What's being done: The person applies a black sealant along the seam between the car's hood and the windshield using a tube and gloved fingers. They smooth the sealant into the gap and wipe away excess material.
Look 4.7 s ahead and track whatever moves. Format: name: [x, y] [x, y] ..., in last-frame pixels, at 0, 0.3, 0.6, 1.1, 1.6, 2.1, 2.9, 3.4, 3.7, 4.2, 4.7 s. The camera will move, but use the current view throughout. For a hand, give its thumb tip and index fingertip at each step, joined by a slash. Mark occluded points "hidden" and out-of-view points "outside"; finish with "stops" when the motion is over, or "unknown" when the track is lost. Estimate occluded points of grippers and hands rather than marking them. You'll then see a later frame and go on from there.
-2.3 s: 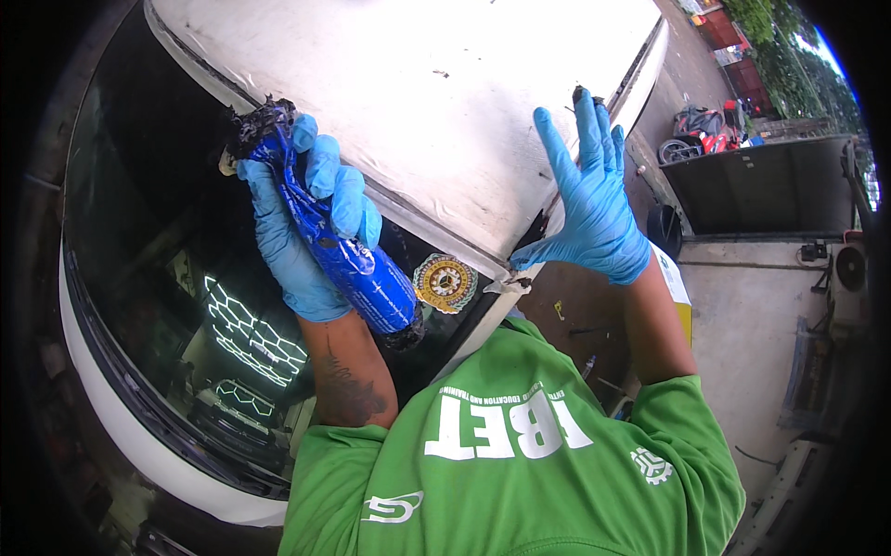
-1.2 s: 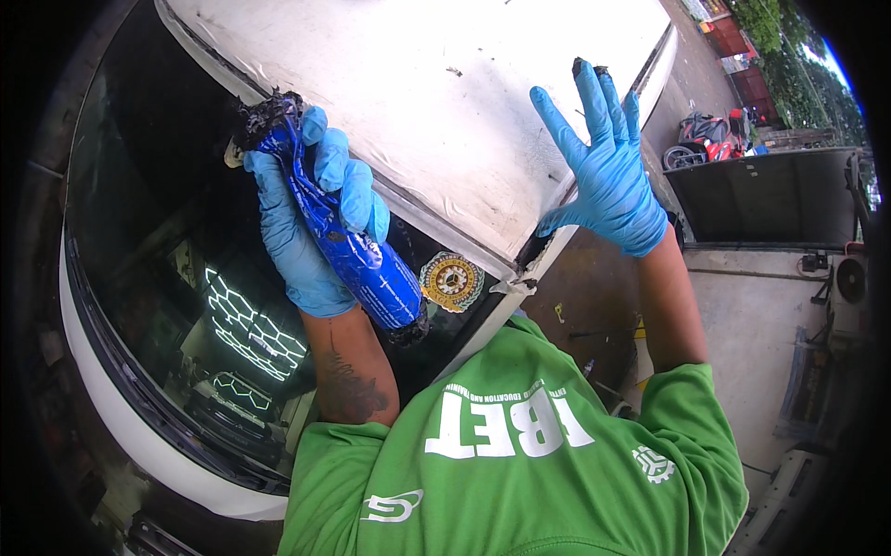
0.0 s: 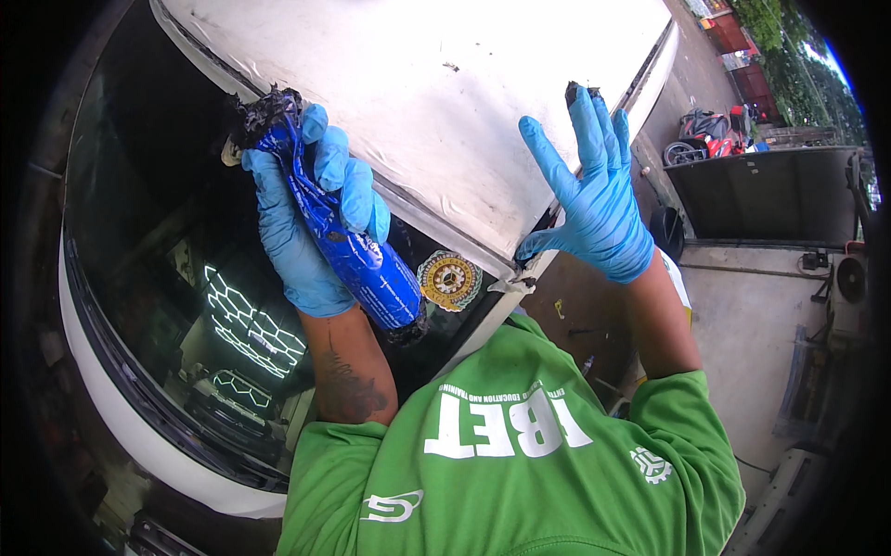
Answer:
blue foil sealant tube: [337, 229] [335, 231] [334, 232] [330, 231] [339, 229] [339, 230] [335, 229] [334, 229] [327, 231] [304, 238] [309, 238]
left hand: [246, 161]/[321, 103] [245, 158]/[320, 105] [245, 162]/[319, 105] [244, 159]/[316, 104] [239, 161]/[317, 112] [249, 162]/[322, 110] [248, 162]/[320, 108] [246, 160]/[321, 104] [239, 162]/[311, 101] [208, 173]/[261, 119] [215, 173]/[270, 122]

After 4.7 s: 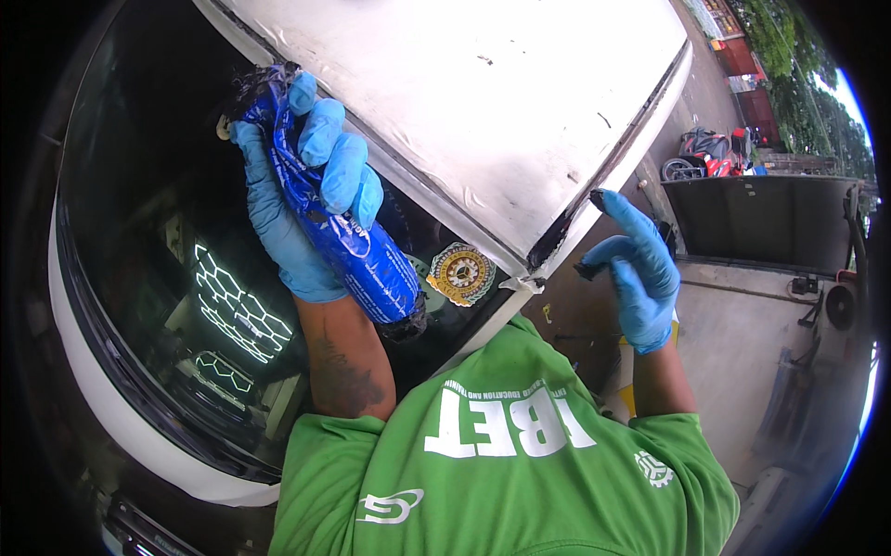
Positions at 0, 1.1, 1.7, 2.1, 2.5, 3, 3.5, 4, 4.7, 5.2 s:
blue foil sealant tube: [329, 214] [339, 210] [343, 213] [348, 211] [347, 213] stops
left hand: [231, 134]/[302, 84] [241, 129]/[328, 69] [251, 126]/[329, 77] [257, 125]/[335, 76] [255, 125]/[338, 76] [243, 124]/[332, 64] [246, 122]/[328, 69] [241, 125]/[322, 75] [238, 128]/[323, 70] [248, 127]/[331, 72]
right hand: [614, 264]/[613, 199] [545, 320]/[547, 231] [545, 334]/[546, 249] [543, 339]/[541, 249] [651, 300]/[613, 211] [558, 270]/[638, 170] [545, 241]/[541, 112] [555, 230]/[535, 111] [624, 237]/[682, 129] [567, 345]/[563, 240]

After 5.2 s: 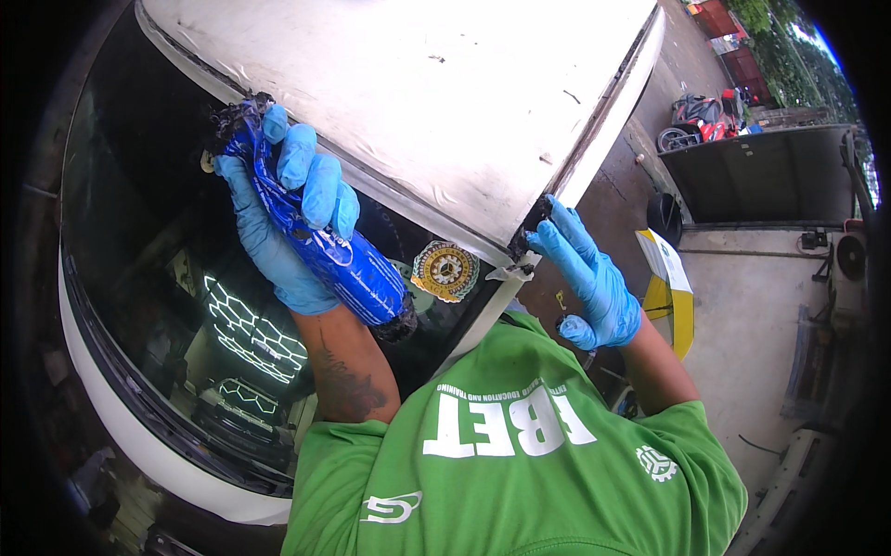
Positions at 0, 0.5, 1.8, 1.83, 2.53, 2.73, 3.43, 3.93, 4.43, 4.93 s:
left hand: [218, 167]/[279, 105] [223, 165]/[284, 106] [211, 169]/[274, 106] [212, 168]/[274, 105] [219, 169]/[279, 110] [212, 168]/[276, 104] [214, 171]/[270, 108] [208, 171]/[267, 122] [214, 169]/[272, 111] [214, 170]/[273, 109]
right hand: [558, 330]/[541, 225] [527, 346]/[511, 248] [636, 299]/[604, 168] [633, 298]/[607, 169] [566, 304]/[553, 178] [524, 311]/[501, 199] [590, 223]/[572, 113] [512, 273]/[494, 163] [491, 325]/[449, 249] [518, 359]/[484, 235]

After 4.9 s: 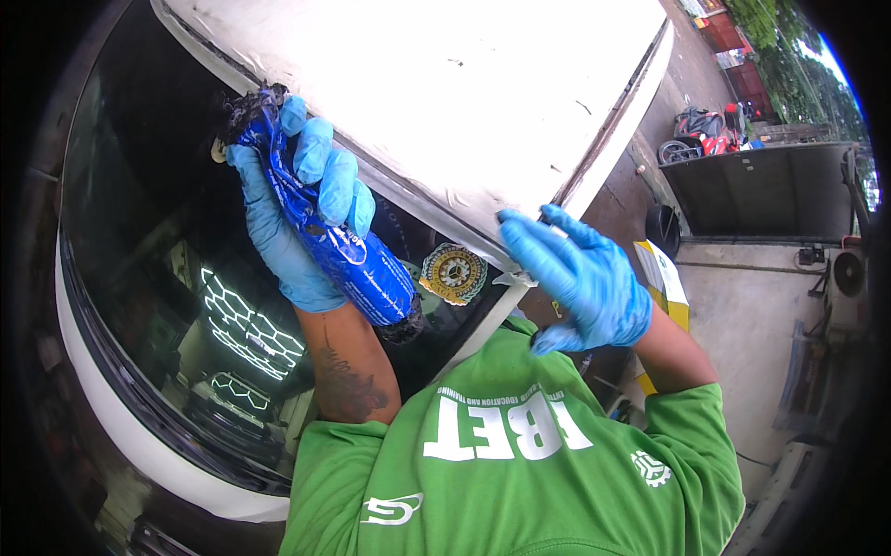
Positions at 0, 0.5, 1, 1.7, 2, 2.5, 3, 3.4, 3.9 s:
right hand: [526, 362]/[499, 238] [540, 348]/[529, 228] [576, 354]/[559, 228] [530, 351]/[510, 264] [569, 364]/[553, 238] [543, 344]/[514, 249] [552, 346]/[521, 232] [589, 334]/[548, 205] [527, 348]/[526, 237]

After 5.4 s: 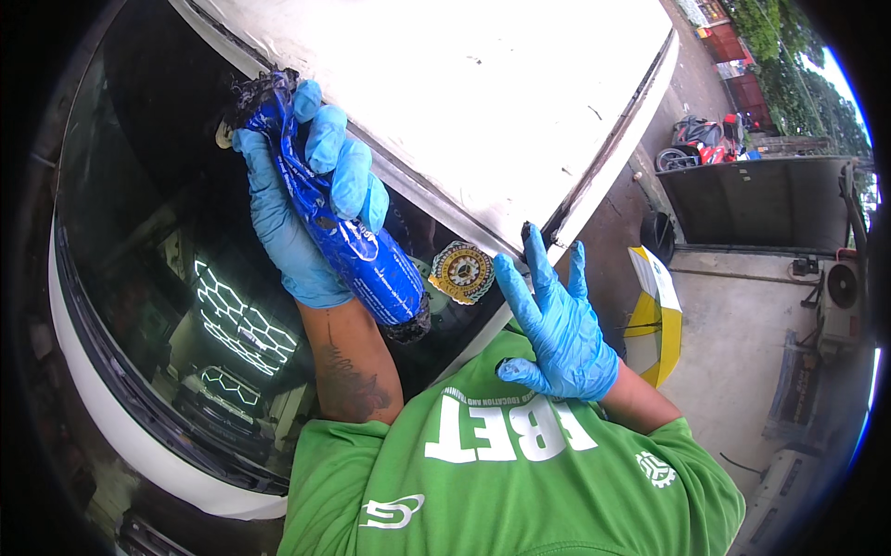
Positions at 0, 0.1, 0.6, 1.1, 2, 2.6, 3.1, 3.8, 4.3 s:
blue foil sealant tube: [331, 218] [332, 217] [367, 191] [399, 184] [413, 184] [229, 236] [199, 283] stops
left hand: [230, 142]/[311, 79] [234, 142]/[313, 80] [286, 119]/[372, 80] [322, 124]/[414, 117] [375, 119]/[418, 115] [165, 200]/[186, 173] [154, 262]/[174, 246] [154, 257]/[174, 235] [152, 257]/[174, 233]
right hand: [491, 369]/[501, 258] [494, 376]/[506, 259] [721, 307]/[685, 148] [678, 238]/[587, 30] [572, 79]/outside [442, 60]/outside [340, 22]/[215, 36] [341, 92]/[250, 39] [328, 133]/[260, 51]

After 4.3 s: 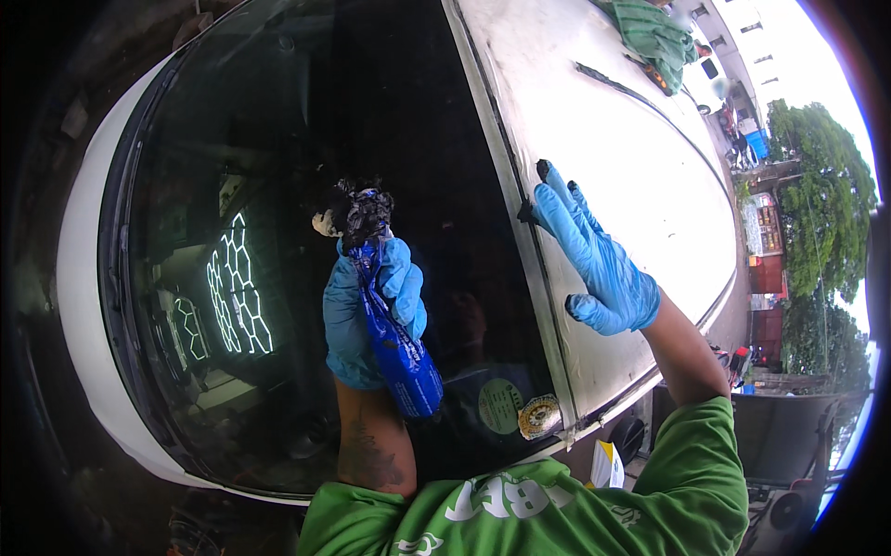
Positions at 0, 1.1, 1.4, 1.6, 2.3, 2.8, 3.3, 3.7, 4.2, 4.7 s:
left hand: [334, 243]/[384, 252] [338, 243]/[386, 255] [339, 242]/[385, 255] [336, 245]/[383, 261] [350, 235]/[361, 266] [346, 245]/[383, 262] [344, 248]/[384, 262] [344, 243]/[384, 264] [351, 244]/[386, 266] [352, 244]/[387, 266]
right hand: [572, 303]/[548, 189] [560, 328]/[509, 253] [568, 350]/[515, 280] [580, 368]/[546, 270] [715, 214]/[623, 156] [602, 243]/[573, 194] [545, 285]/[523, 211] [548, 281]/[529, 227] [566, 315]/[544, 241] [546, 303]/[530, 207]

